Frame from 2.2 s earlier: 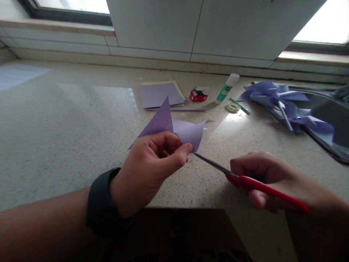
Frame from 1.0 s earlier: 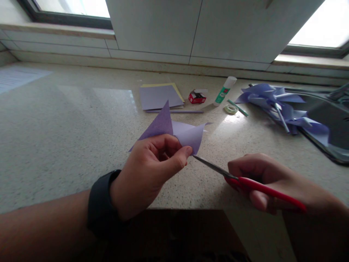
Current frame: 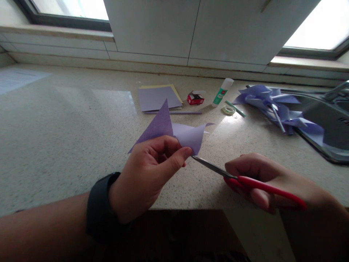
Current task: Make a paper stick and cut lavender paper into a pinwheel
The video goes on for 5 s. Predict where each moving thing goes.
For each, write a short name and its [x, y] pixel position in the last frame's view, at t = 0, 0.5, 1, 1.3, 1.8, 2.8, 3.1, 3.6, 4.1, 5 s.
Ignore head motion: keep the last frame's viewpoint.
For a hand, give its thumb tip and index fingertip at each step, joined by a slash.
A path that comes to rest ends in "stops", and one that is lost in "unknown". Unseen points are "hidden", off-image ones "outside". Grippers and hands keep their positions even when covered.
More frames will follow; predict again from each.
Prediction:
lavender paper square with diagonal cuts: [173, 132] [174, 133] [175, 133] [176, 136] [174, 135] [169, 126] [167, 125] [171, 127] [172, 128] [178, 131]
red-handled scissors: [238, 180] [238, 181] [238, 182] [239, 182] [239, 184] [231, 141] [224, 138] [232, 135] stops
left hand: [192, 149]/[184, 163] [193, 150]/[184, 163] [194, 151]/[184, 164] [195, 154]/[182, 164] [193, 151]/[182, 164] [187, 142]/[184, 150] [187, 143]/[183, 149] [188, 147]/[182, 154] [192, 151]/[183, 156] [193, 158]/[192, 153]
right hand: [251, 197]/[249, 192] [250, 199]/[251, 193] [250, 204]/[254, 194] [251, 204]/[254, 194] [252, 210]/[255, 194] [238, 147]/[240, 155] [226, 141]/[229, 145] [189, 153]/[187, 153] [192, 156]/[189, 156] [211, 141]/[215, 140]

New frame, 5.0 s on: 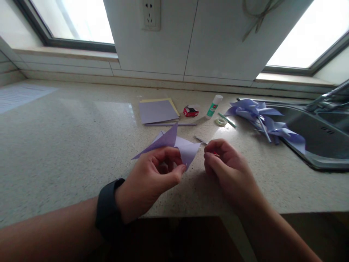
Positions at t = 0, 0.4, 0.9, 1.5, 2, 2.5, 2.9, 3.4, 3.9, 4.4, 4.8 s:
lavender paper square with diagonal cuts: [174, 143] [178, 144] [181, 144] [167, 144] [174, 143] [175, 143] [178, 145] [182, 149] [172, 144] stops
left hand: [188, 168]/[187, 163] [188, 169]/[190, 164] [181, 162]/[186, 155] [181, 159]/[189, 164] [184, 158]/[181, 164] [179, 154]/[176, 159] [177, 156]/[178, 159] [188, 159]/[189, 164] [183, 156]/[179, 161] [187, 160]/[181, 163] [189, 166]/[183, 166]
right hand: [203, 152]/[207, 151] [202, 151]/[200, 143] [218, 149]/[217, 146] [204, 166]/[196, 160] [203, 175]/[197, 175] [234, 166]/[231, 159] [213, 165]/[204, 156] [199, 175]/[195, 170] [190, 179]/[184, 172] [192, 171]/[188, 170] [190, 168]/[196, 163]

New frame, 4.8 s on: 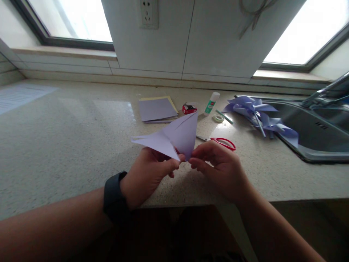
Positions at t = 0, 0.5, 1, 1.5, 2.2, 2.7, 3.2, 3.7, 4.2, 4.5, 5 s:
lavender paper square with diagonal cuts: [170, 140] [170, 142] [169, 141] [167, 137] [169, 139] [168, 139] [168, 138] [161, 134] stops
red-handled scissors: [214, 142] [214, 142] [214, 142] [216, 146] [203, 145] [203, 145] [202, 149] [209, 181] stops
left hand: [187, 159]/[181, 159] [187, 162]/[186, 163] [186, 157]/[183, 160] [182, 150]/[178, 152] [184, 154]/[180, 160] [185, 156]/[181, 161] [185, 152]/[181, 157] [178, 144]/[175, 149] stops
right hand: [188, 160]/[194, 156] [189, 163]/[198, 156] [203, 150]/[204, 151] [220, 152]/[222, 152] [182, 160]/[190, 155] [182, 160]/[191, 156] [188, 159]/[194, 160] [205, 200]/[217, 199] [202, 193]/[216, 198] stops

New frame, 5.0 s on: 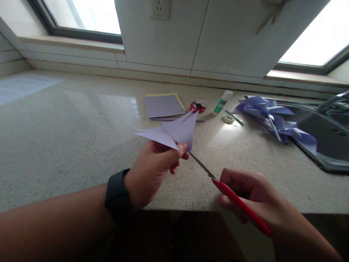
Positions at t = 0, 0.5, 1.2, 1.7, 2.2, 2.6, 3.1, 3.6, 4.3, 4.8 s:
red-handled scissors: [220, 186] [221, 185] [208, 189] [207, 187] [208, 186] [208, 185] [207, 187] [211, 183] [226, 180] [229, 171]
left hand: [190, 144]/[186, 148] [191, 145]/[187, 152] [187, 140]/[184, 148] [188, 141]/[185, 148] [189, 140]/[185, 148] [189, 140]/[184, 148] [189, 140]/[184, 149] [188, 142]/[184, 151] [188, 144]/[187, 153] [196, 157]/[189, 157]
right hand: [213, 198]/[228, 205] [214, 197]/[229, 205] [196, 195]/[214, 207] [196, 195]/[213, 206] [196, 194]/[213, 205] [196, 193]/[213, 206] [198, 194]/[215, 207] [209, 192]/[220, 201] [217, 188]/[233, 192] [216, 177]/[229, 181]

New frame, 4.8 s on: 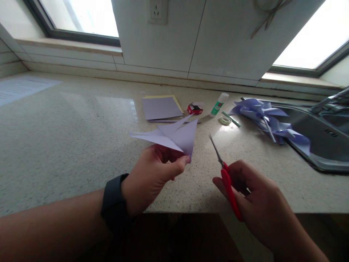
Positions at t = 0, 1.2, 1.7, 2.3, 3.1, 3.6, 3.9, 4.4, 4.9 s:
lavender paper square with diagonal cuts: [171, 138] [192, 143] [182, 131] [190, 141] [191, 148] [194, 143] stops
red-handled scissors: [225, 172] [247, 138] [245, 145] [264, 139] [242, 150] [240, 151] [237, 152] [239, 152] [249, 152]
left hand: [192, 159]/[186, 159] [198, 172]/[199, 162] [182, 142]/[182, 132] [185, 151]/[185, 144] [183, 153]/[187, 147] [176, 139]/[183, 132] [169, 132]/[183, 133] [168, 136]/[178, 135] [196, 166]/[199, 151]
right hand: [213, 179]/[225, 183] [223, 141]/[230, 142] [218, 148]/[228, 150] [242, 142]/[241, 146] [221, 162]/[225, 156] [220, 163]/[226, 159] [220, 163]/[225, 160] [220, 163]/[226, 160] [227, 163]/[230, 158]

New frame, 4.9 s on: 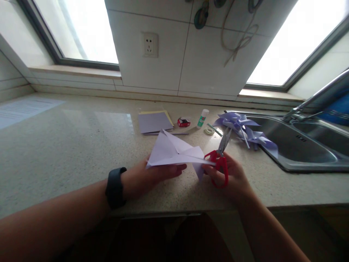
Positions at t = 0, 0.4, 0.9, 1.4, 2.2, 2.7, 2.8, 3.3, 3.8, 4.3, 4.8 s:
lavender paper square with diagonal cuts: [178, 153] [170, 152] [165, 153] [162, 152] stops
red-handled scissors: [219, 156] [208, 165] [203, 165] [205, 169] [200, 164] [194, 159] [195, 159] [193, 158] stops
left hand: [177, 169]/[182, 158] [184, 192]/[186, 178] [177, 170]/[174, 171] [175, 161]/[173, 164] [176, 164]/[176, 166] [179, 166]/[178, 161] [179, 167]/[178, 161] [181, 165]/[175, 170] [178, 163]/[172, 170] [180, 164]/[173, 172] [180, 165]/[174, 172]
right hand: [203, 166]/[207, 163] [192, 171]/[199, 169] [187, 172]/[194, 170] [184, 181]/[194, 171] [181, 178]/[191, 169] [181, 169]/[188, 167] [181, 169]/[189, 166] [178, 170]/[188, 163] stops

